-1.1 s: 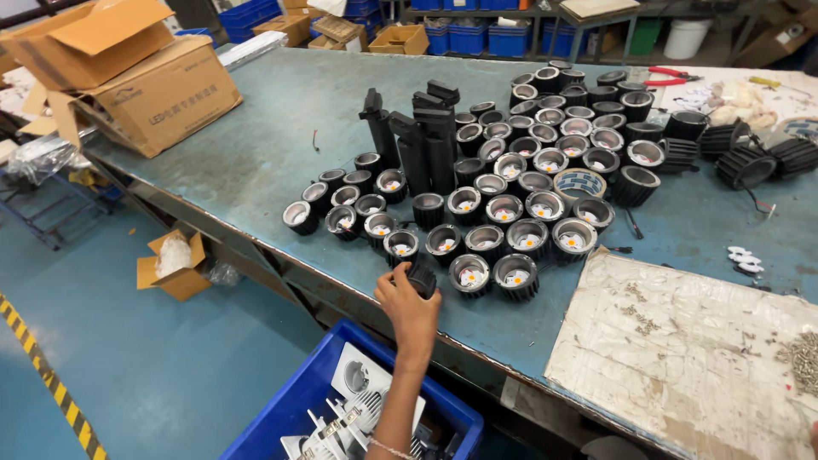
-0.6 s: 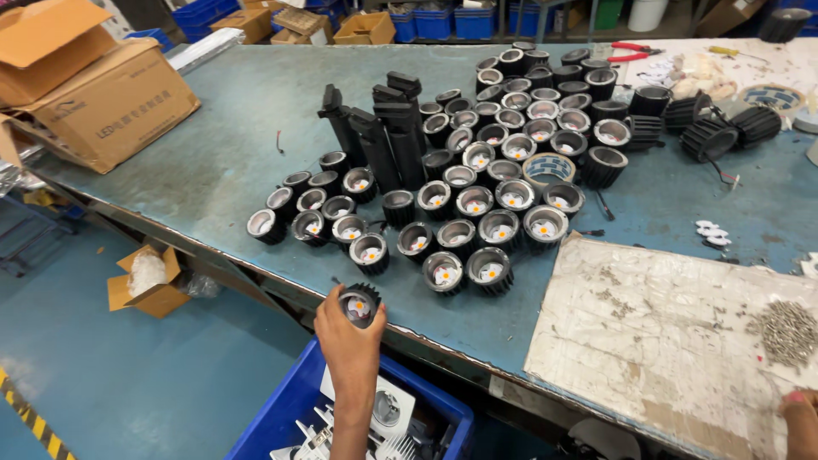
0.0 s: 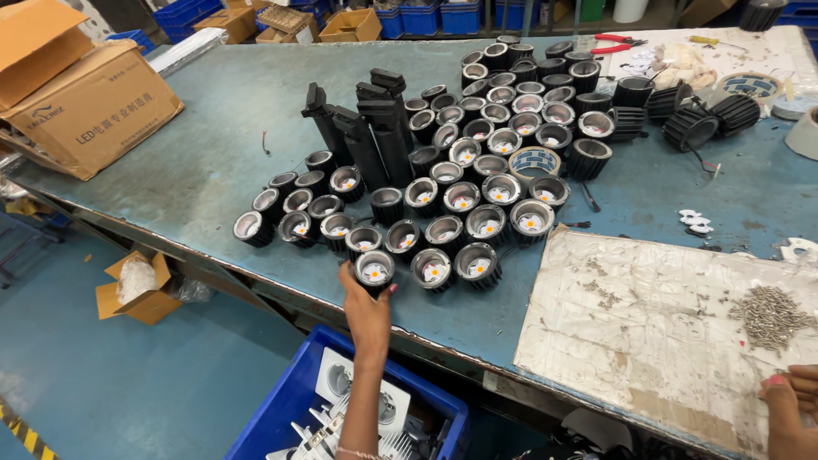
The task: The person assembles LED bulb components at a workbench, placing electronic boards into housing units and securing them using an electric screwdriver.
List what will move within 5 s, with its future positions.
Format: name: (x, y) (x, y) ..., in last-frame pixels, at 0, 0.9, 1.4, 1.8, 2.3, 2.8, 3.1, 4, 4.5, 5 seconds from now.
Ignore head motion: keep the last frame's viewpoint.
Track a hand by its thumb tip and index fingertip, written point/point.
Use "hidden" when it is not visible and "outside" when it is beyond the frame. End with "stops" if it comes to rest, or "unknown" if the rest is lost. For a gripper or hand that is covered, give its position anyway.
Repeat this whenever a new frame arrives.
black LED housing with yellow chip: (374, 271) (383, 236) stops
black finned LED housing with wires: (690, 129) (690, 129) (685, 112) (702, 112) (750, 441) (710, 418) (704, 403) (740, 427) (738, 418) (747, 420)
left hand: (394, 288)/(353, 263) (388, 264)/(351, 241) (346, 218)/(302, 228) unknown
right hand: (772, 378)/(785, 375) (751, 291)/(771, 283) (660, 123)/(718, 108) (665, 116)/(740, 105) outside/(718, 390) outside/(738, 422) outside/(705, 449) (753, 440)/(742, 417) (743, 428)/(733, 417) (768, 433)/(770, 438)

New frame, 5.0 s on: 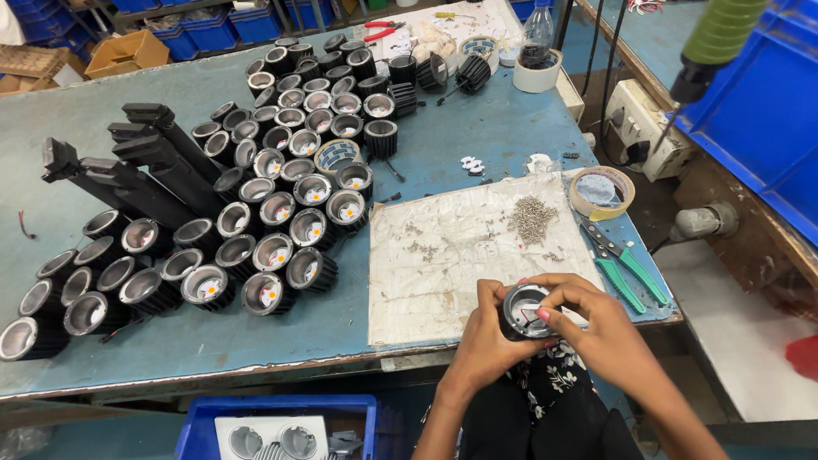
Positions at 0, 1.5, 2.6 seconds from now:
left hand: (556, 343)/(507, 297) (518, 304)/(521, 298) (500, 283)/(507, 293)
right hand: (540, 316)/(544, 318) (533, 303)/(538, 302) (493, 334)/(514, 270)

